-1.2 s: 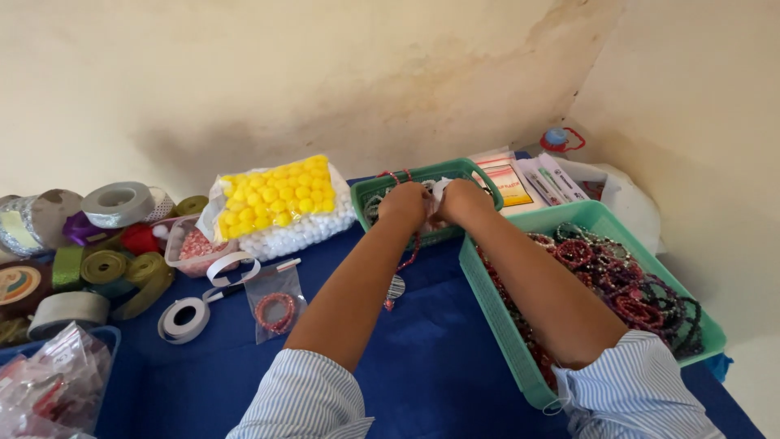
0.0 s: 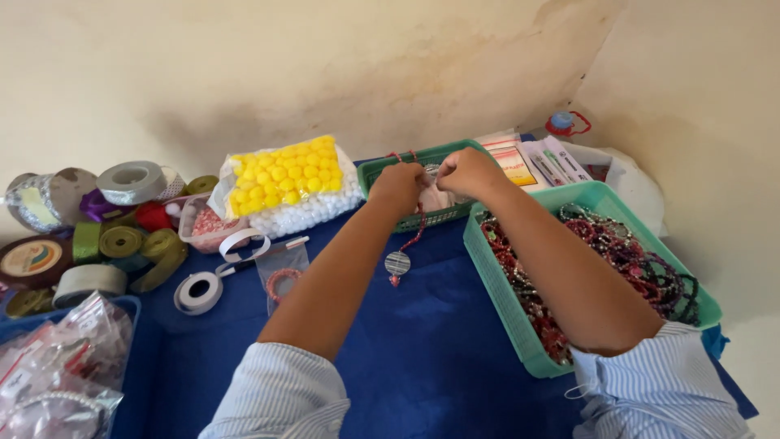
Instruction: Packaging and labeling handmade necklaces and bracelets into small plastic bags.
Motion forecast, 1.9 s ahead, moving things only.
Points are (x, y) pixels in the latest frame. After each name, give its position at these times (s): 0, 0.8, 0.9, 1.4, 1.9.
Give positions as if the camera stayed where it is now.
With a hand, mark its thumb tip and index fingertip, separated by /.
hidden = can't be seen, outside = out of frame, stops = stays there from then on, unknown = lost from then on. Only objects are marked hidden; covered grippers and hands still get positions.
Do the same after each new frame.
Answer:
small empty clear plastic bag: (431, 189) (369, 245) (357, 261) (326, 320) (322, 316)
left hand: (416, 191)/(425, 185) (351, 233)/(354, 227) (338, 252)/(342, 244) (306, 310)/(311, 300) (313, 327)/(294, 285)
right hand: (440, 185)/(442, 181) (386, 222)/(381, 218) (376, 238)/(371, 233) (338, 308)/(333, 298) (342, 301)/(339, 291)

